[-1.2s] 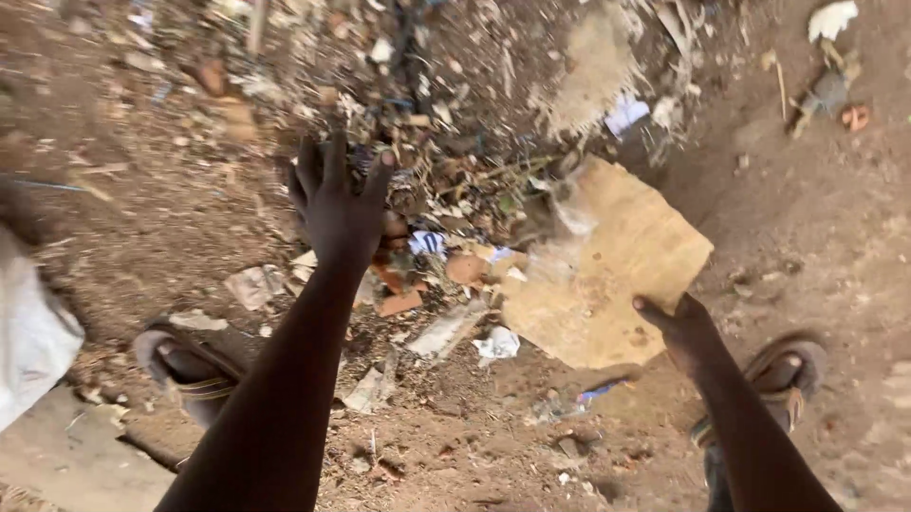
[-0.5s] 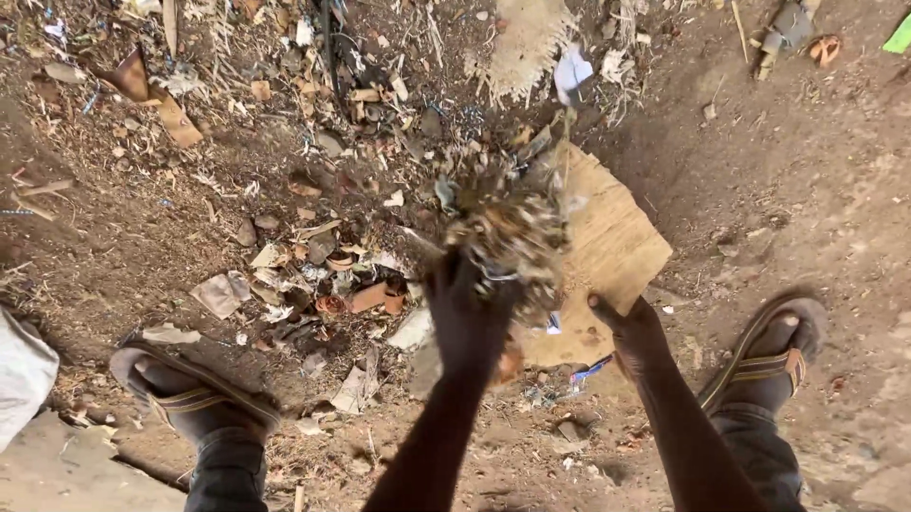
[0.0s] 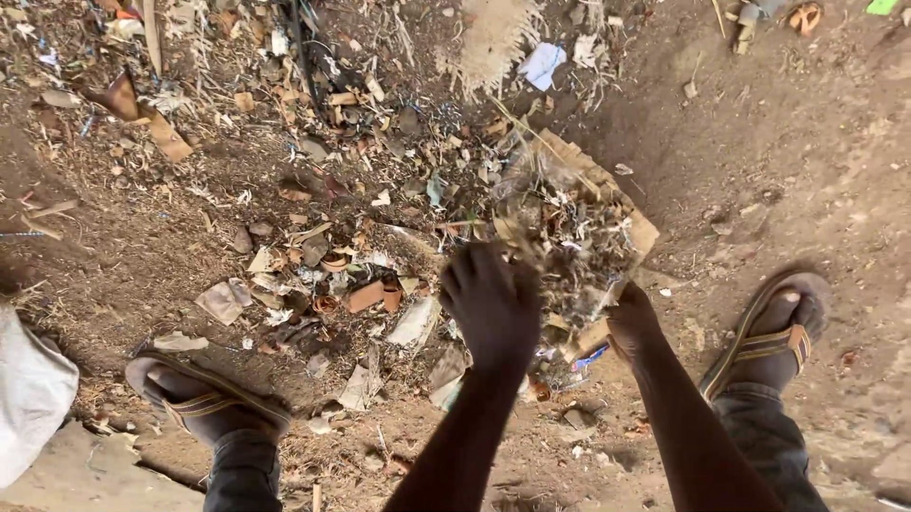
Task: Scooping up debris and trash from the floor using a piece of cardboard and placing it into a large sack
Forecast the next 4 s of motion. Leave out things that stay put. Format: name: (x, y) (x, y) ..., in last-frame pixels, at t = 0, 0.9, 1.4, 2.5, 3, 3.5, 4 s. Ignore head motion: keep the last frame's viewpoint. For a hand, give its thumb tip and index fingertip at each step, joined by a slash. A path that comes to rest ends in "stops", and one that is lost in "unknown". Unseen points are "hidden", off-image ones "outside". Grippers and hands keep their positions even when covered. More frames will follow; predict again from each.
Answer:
flat brown cardboard piece: (572, 245) (562, 249) (564, 258) (571, 243) (568, 259) (494, 255) outside
pile of dry leaves and trash scraps: (558, 249) (539, 254) (530, 261) (528, 251) (552, 263) (485, 258) outside
left hand: (528, 268)/(501, 247) (398, 61)/outside (440, 218)/(407, 171) (460, 235)/(423, 222) (549, 264)/(496, 230) (73, 390)/(61, 325) outside
right hand: (579, 305)/(580, 277) (595, 327)/(581, 297) (586, 318)/(583, 292) (594, 299)/(586, 281) (587, 299)/(571, 301) (455, 264)/(443, 263) outside

